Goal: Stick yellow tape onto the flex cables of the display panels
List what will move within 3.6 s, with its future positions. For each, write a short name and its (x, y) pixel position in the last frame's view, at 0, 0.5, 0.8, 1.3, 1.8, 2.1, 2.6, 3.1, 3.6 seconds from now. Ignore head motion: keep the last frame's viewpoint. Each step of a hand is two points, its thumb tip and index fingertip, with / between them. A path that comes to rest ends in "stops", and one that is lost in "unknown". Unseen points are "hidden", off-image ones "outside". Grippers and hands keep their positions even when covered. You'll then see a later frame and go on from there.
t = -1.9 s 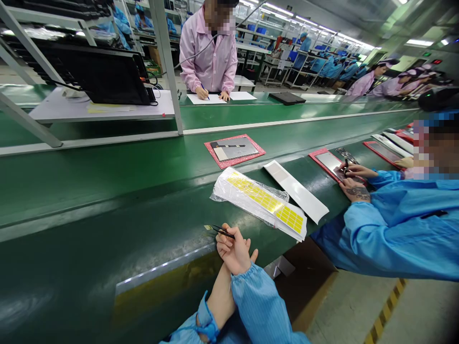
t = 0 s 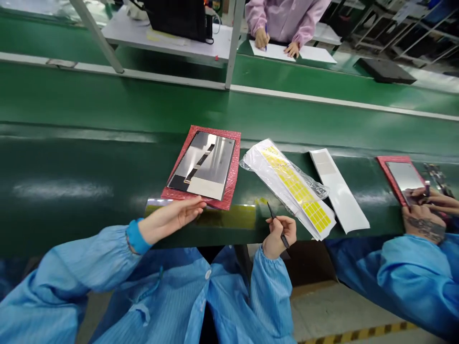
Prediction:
black tweezers: (277, 224) (235, 217) (228, 215) (225, 217) (225, 216) (226, 217) (260, 215) (271, 213) (272, 213)
display panel on pink bubble wrap: (204, 165) (196, 176) (197, 174) (197, 174) (198, 174) (201, 174) (204, 174) (207, 175) (211, 176)
small yellow tape piece: (264, 202) (213, 205) (205, 205) stops
left hand: (198, 199)/(202, 198) (195, 228)/(203, 226) (196, 223)/(202, 212) (196, 223)/(202, 212) (196, 224)/(203, 205) (196, 223)/(205, 206) (198, 223)/(209, 204) (196, 220)/(203, 203) (193, 220)/(208, 208)
right hand: (275, 218)/(277, 219) (234, 214)/(235, 216) (224, 211)/(224, 213) (222, 213)/(222, 215) (221, 212)/(221, 215) (222, 212)/(221, 214) (256, 212)/(257, 212) (270, 210)/(272, 210) (271, 210)/(272, 210)

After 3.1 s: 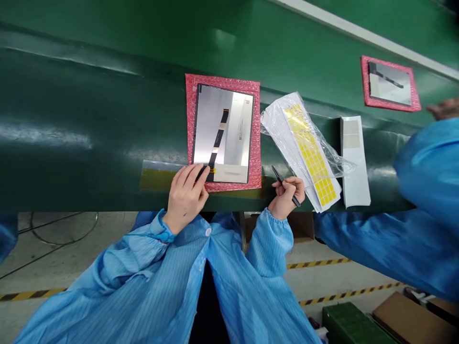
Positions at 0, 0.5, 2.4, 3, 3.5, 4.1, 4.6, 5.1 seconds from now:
black tweezers: (285, 185) (285, 186) (266, 198) (264, 195) (266, 194) (284, 192) (298, 178) (299, 181)
display panel on pink bubble wrap: (223, 133) (225, 135) outside hidden hidden hidden hidden hidden
small yellow tape piece: hidden hidden hidden (251, 181) (251, 180) (262, 173) (284, 166) (281, 166)
left hand: (200, 185)/(209, 168) (197, 185)/(214, 174) (141, 162)/(144, 132) (237, 199)/(247, 188) (237, 199)/(248, 187) (233, 194)/(242, 180) (231, 188)/(241, 178) (271, 100)/(273, 103)
right hand: (284, 182)/(286, 183) (285, 182)/(286, 183) (262, 192)/(263, 192) (259, 191)/(259, 192) (262, 191)/(263, 192) (285, 190)/(288, 191) (301, 179)/(302, 181) (300, 180)/(300, 181)

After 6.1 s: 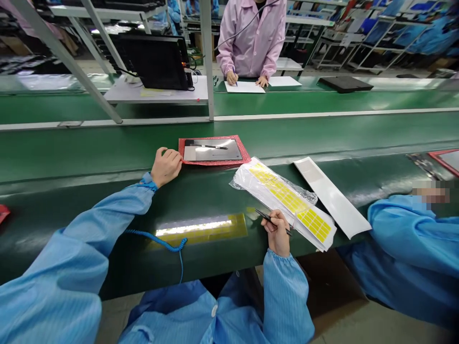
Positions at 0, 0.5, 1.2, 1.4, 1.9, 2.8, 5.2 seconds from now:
black tweezers: (272, 221) (269, 220) (243, 246) (240, 252) (236, 253) (236, 254) (274, 239)
display panel on pink bubble wrap: (213, 150) (206, 189) (222, 205) (223, 203) (224, 202) (225, 203) (28, 208)
small yellow tape piece: (250, 209) (246, 211) (216, 229) (213, 233) (211, 235) (214, 235) outside
left hand: (181, 161)/(182, 161) (220, 224)/(219, 227) (206, 256)/(213, 248) (206, 254)/(212, 248) (207, 255)/(212, 247) (210, 256)/(218, 242) unknown
right hand: (270, 217)/(272, 218) (270, 219)/(272, 218) (242, 242)/(243, 241) (236, 246)/(236, 248) (232, 248)/(231, 250) (231, 251)/(229, 251) (271, 234)/(272, 233)

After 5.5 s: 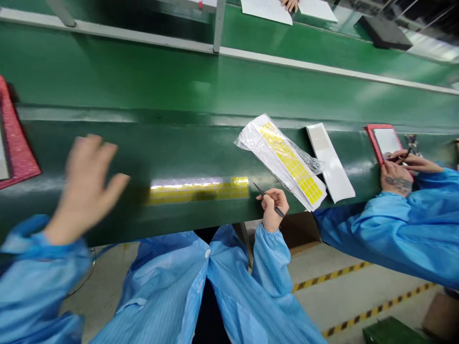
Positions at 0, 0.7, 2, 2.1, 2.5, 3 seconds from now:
black tweezers: (268, 200) (253, 194) (253, 194) (253, 194) (259, 193) (260, 195)
left hand: (157, 185)/(154, 161) (235, 211)/(242, 193) stops
right hand: (265, 194)/(267, 193) (249, 190)/(250, 191) (249, 189)/(250, 190) (249, 189)/(250, 190) (257, 190)/(261, 191) (259, 193)/(262, 193)

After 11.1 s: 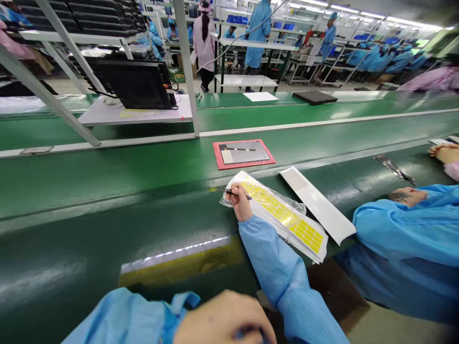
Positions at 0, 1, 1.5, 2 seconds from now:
black tweezers: (237, 194) (246, 185) (243, 198) (222, 260)
display panel on pink bubble wrap: (243, 153) (199, 193) (171, 218) (186, 229)
small yellow tape piece: (214, 189) (229, 177) (221, 192) (194, 256)
right hand: (232, 189)/(234, 190) (246, 182)/(248, 182) (242, 197)/(243, 196) (219, 258)/(220, 257)

